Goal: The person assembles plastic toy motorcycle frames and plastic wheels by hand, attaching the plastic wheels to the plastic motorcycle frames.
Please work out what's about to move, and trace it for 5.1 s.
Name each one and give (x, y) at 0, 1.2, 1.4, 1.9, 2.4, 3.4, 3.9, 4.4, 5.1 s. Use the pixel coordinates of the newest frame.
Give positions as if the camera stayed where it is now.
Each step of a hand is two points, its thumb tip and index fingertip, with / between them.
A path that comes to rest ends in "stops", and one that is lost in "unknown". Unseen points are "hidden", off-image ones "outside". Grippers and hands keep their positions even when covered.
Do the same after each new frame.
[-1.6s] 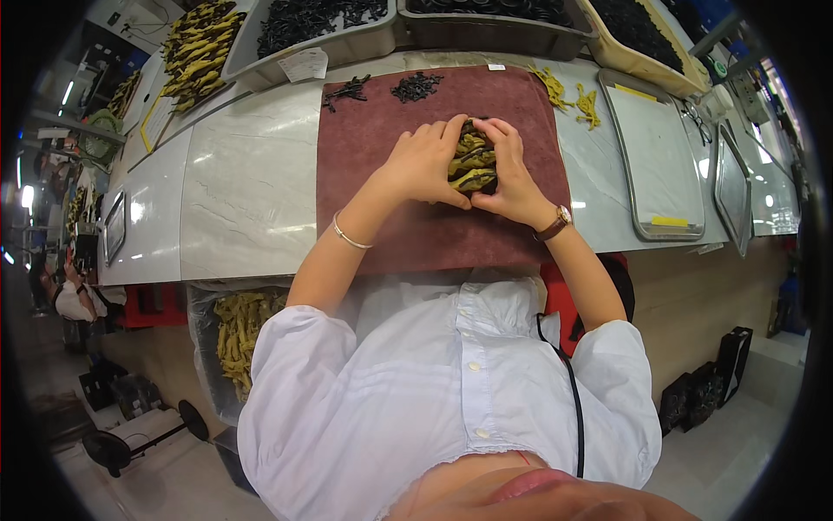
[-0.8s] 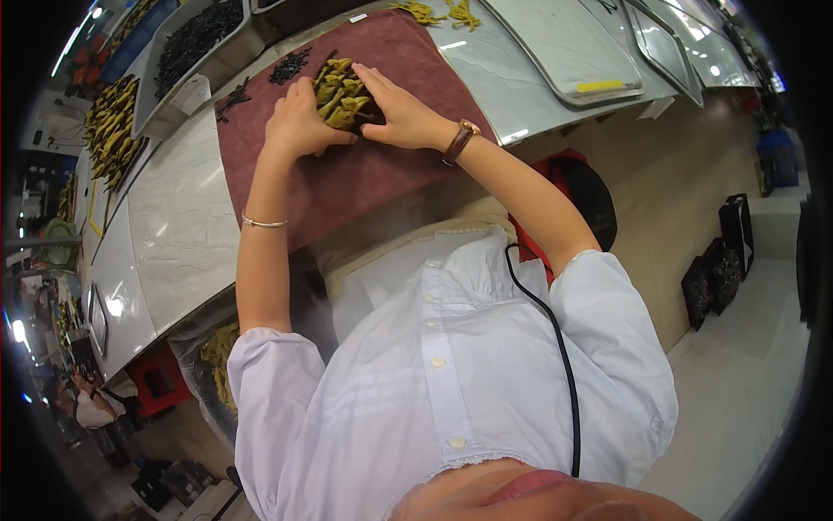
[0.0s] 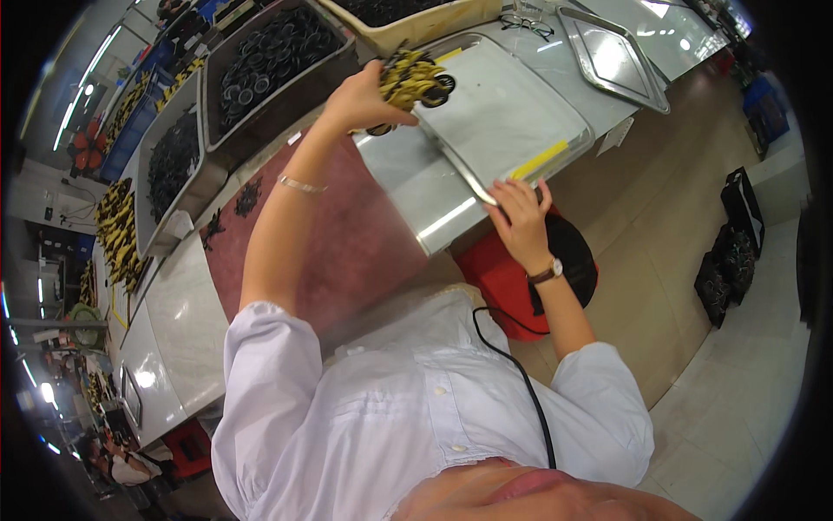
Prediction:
bunch of yellow toy motorcycles with black wheels: (410, 82) (475, 54) (480, 53) (479, 54) (459, 48) (456, 58) stops
left hand: (412, 123)/(382, 75) (460, 37)/(439, 30) (488, 55)/(468, 32) (499, 72)/(462, 35) (496, 81)/(480, 57) (278, 432)/(259, 448) (285, 445)/(269, 462) (296, 447)/(274, 454) (289, 447)/(266, 457)
right hand: (488, 208)/(492, 193) (487, 220)/(487, 201) (488, 220)/(489, 201) (486, 219)/(488, 201) (490, 214)/(490, 197) (500, 170)/(504, 162) (406, 156)/(404, 146) (373, 182)/(370, 172) (417, 223)/(412, 215)

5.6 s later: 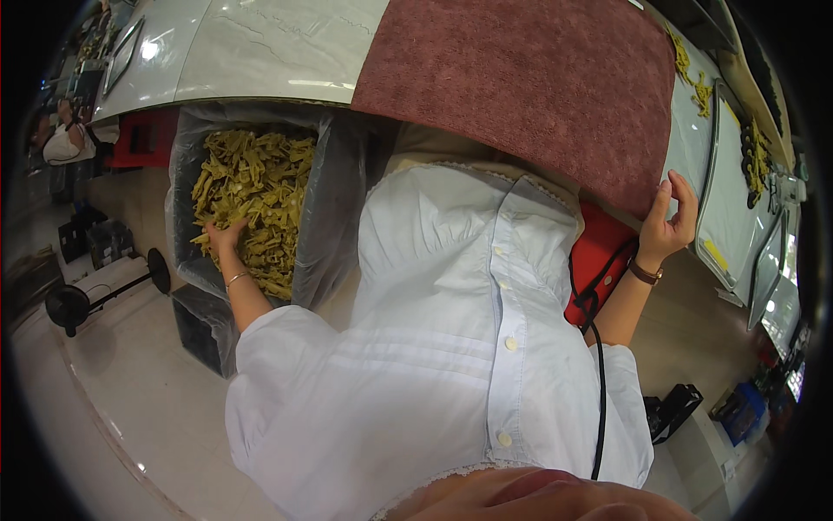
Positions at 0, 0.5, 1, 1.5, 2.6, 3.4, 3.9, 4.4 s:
handful of yellow motorcycle frames: (224, 216) (206, 220) (533, 50) (519, 28) stops
handful of yellow motorcycle frames: hidden hidden hidden hidden (259, 149) (235, 179) outside (642, 97)
left hand: (245, 219)/(214, 221) (219, 219)/(187, 225) (496, 90)/(517, 19) (442, 11)/outside (288, 155)/(247, 147) (238, 195)/(209, 190) (389, 29)/outside (609, 124)/(638, 75)
right hand: (667, 183)/(672, 176) (662, 177)/(667, 169) (619, 141)/(626, 120) (588, 137)/(594, 114) (589, 136)/(595, 117) (586, 137)/(592, 116) (591, 140)/(598, 119) (652, 129)/(667, 113)

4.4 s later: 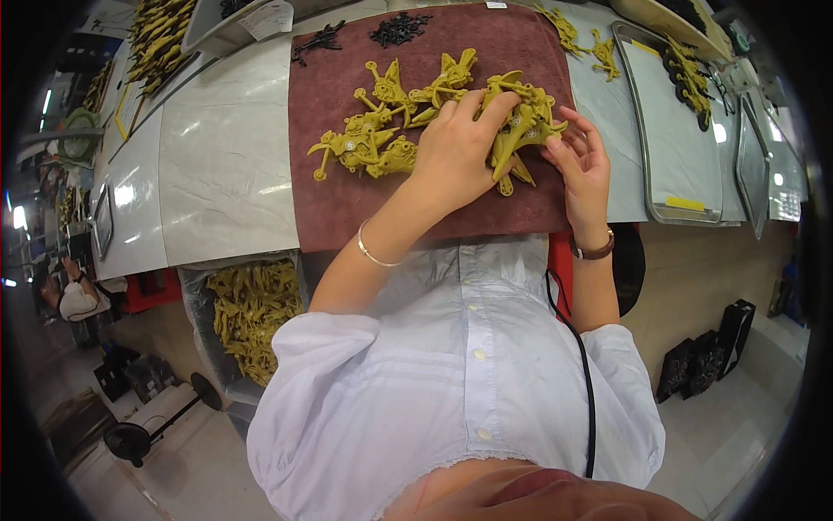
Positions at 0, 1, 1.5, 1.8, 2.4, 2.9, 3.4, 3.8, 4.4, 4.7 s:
handful of yellow motorcycle frames: (521, 124) (535, 145) (535, 145) (535, 145) (535, 145) (535, 145) (535, 145) (535, 145) hidden hidden
yellow plastic motorcycle frame: hidden (501, 184) (456, 170) (456, 175) (466, 175) (476, 156) (490, 21) (510, 20) (501, 22) (501, 22)
yellow plastic motorcycle frame: hidden (530, 132) (530, 132) (530, 132) (530, 132) (530, 132) (530, 132) (530, 132) (539, 132) (549, 129)
yellow motorcycle frame half shell: hidden hidden hidden hidden hidden (562, 132) (609, 101) (612, 84) (612, 101) (612, 101)
left hand: (508, 161)/(510, 101) (479, 201)/(489, 155) (437, 156)/(446, 136) (453, 169)/(455, 153) (455, 170)/(439, 138) (445, 139)/(454, 118) (467, 16)/(470, 11) (492, 21)/(493, 21) (527, 146)/(523, 111) (521, 141)/(521, 123)
right hand: (549, 143)/(563, 110) (530, 185)/(516, 150) (479, 236)/(491, 216) (485, 238)/(489, 225) (487, 217)/(487, 191) (574, 175)/(580, 150) (606, 129)/(607, 107) (589, 121)/(591, 98) (573, 143)/(576, 121) (587, 138)/(587, 115)

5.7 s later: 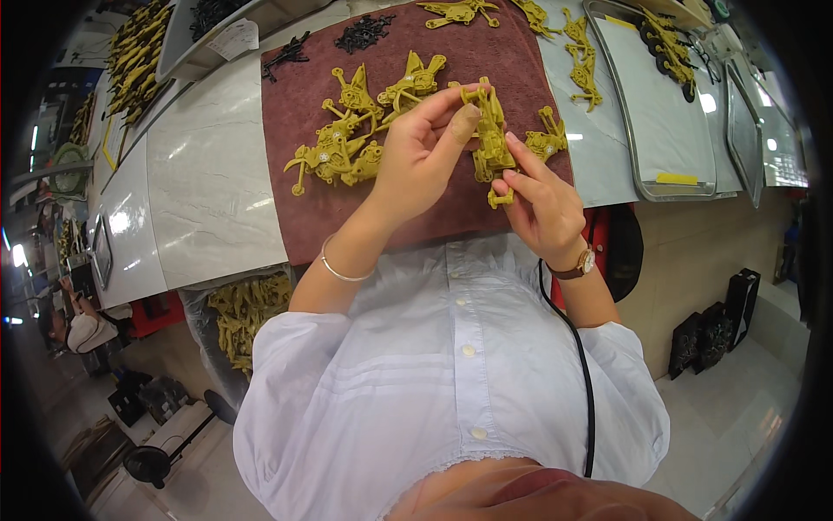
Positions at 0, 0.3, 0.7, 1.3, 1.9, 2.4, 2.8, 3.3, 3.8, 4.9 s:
yellow plastic motorcycle frame: (489, 137) (483, 134) (461, 98) (491, 39) (484, 60) stops
yellow plastic motorcycle frame: (547, 141) (547, 141) (547, 141) (547, 141) (547, 141) (533, 158) (531, 121) (473, 133) (472, 136) (485, 149)
yellow plastic motorcycle frame: hidden hidden (483, 143) (483, 143) (483, 143) (482, 139) (403, 114) (393, 127) stops
yellow motorcycle frame half shell: hidden hidden (587, 56) (580, 38) (580, 38) (580, 38) (580, 38) (580, 38) (580, 38) hidden
left hand: (477, 114)/(485, 91) (465, 109)/(467, 96) (442, 73)/(445, 64) (463, 54)/(436, 24) (391, 98)/(380, 79) (484, 155)/(482, 112) (407, 128)/(411, 93) (463, 107)/(472, 102) (460, 121)/(465, 118) (467, 123)/(462, 115)
right hand: (500, 184)/(508, 174) (501, 171)/(509, 165) (595, 70)/(599, 73) (519, 45)/(511, 36) (507, 50)/(501, 38) (538, 129)/(545, 119) (566, 125)/(566, 122) (490, 181)/(500, 174) (495, 178)/(493, 148) (593, 51)/(587, 32)

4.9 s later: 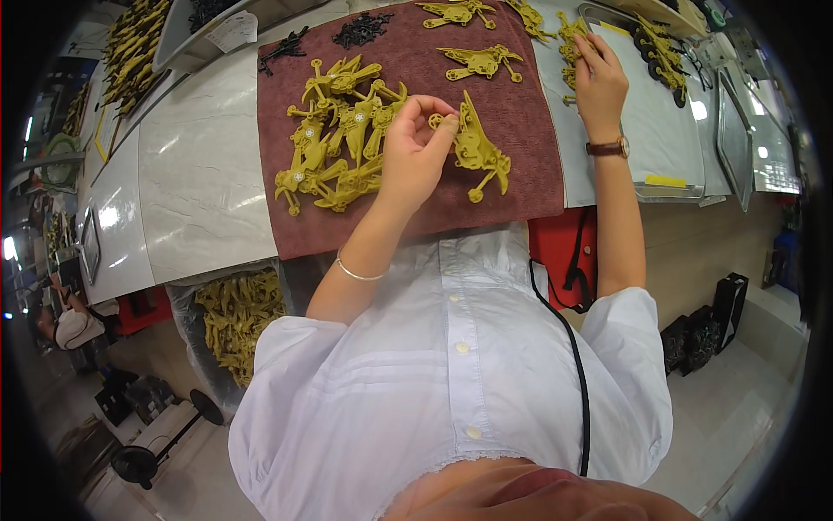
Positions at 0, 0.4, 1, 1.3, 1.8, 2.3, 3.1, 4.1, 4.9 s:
yellow plastic motorcycle frame: (476, 146) (487, 122) (495, 122) (509, 99) (494, 103) stops
yellow plastic motorcycle frame: (384, 122) (384, 122) (384, 122) (384, 122) (428, 105) (459, 171) (459, 170) (447, 164) (448, 162)
yellow motorcycle frame half shell: (573, 39) (557, 32) stops
left hand: (459, 121)/(454, 113) (482, 138)/(474, 126) (468, 140)/(468, 122) (493, 114)/(490, 85) (428, 133)/(430, 100) (438, 192)/(406, 126) (431, 157)/(440, 138) (430, 153)/(443, 139) (428, 147)/(440, 132)
right hand: (584, 54)/(580, 36) (500, 74)/(490, 47) (499, 56)/(490, 38) (518, 50)/(510, 32) (488, 119)/(482, 97) (488, 208)/(489, 197) (490, 200)/(482, 168) (474, 197)/(468, 167) (462, 193)/(463, 158)

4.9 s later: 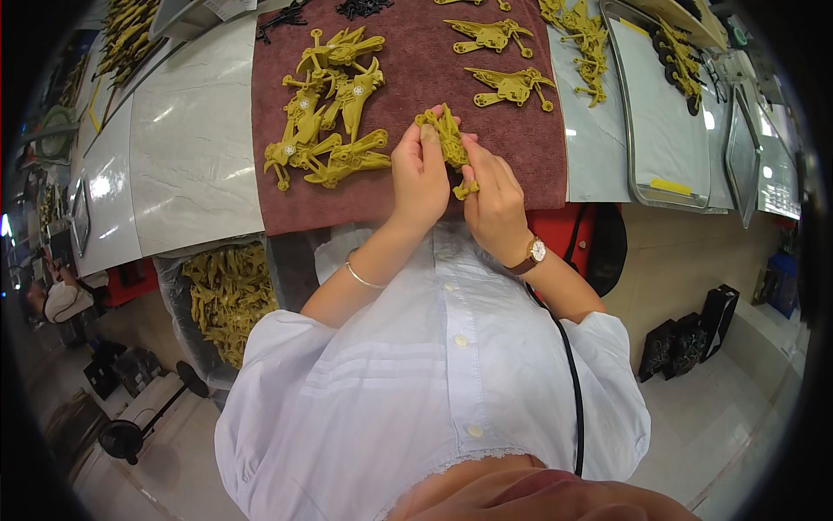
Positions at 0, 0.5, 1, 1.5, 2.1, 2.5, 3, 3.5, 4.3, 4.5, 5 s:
yellow plastic motorcycle frame: (512, 86) (512, 86) (512, 86) (512, 86) (512, 86) (512, 86) (502, 90) (500, 94) (479, 89) stops
yellow plastic motorcycle frame: (450, 142) (453, 139) (455, 140) (457, 144) (497, 144) (521, 155) (510, 155) (474, 171) stops
yellow plastic motorcycle frame: (349, 159) (349, 159) (349, 159) (349, 159) (349, 159) (349, 159) (349, 159) (356, 150) (424, 153) (427, 153) (417, 151)
yellow motorcycle frame half shell: hidden hidden hidden (473, 131) (592, 44) (586, 31) stops
left hand: (431, 125)/(445, 111) (434, 124)/(446, 111) (437, 122)/(449, 112) (429, 124)/(437, 108) (469, 149)/(464, 136) (500, 171)/(491, 162) (485, 178)/(480, 167) (374, 153)/(367, 128) (412, 175)/(408, 146) (440, 180)/(435, 151) (412, 141)/(411, 129)
right hand: (462, 176)/(467, 140) (478, 161)/(471, 135) (482, 157)/(474, 135) (491, 155)/(485, 132) (599, 68)/(601, 42) (586, 61)/(584, 29) (516, 112)/(510, 76) (513, 103)/(512, 72) (448, 135)/(435, 102) (446, 127)/(444, 92) (453, 208)/(446, 188)

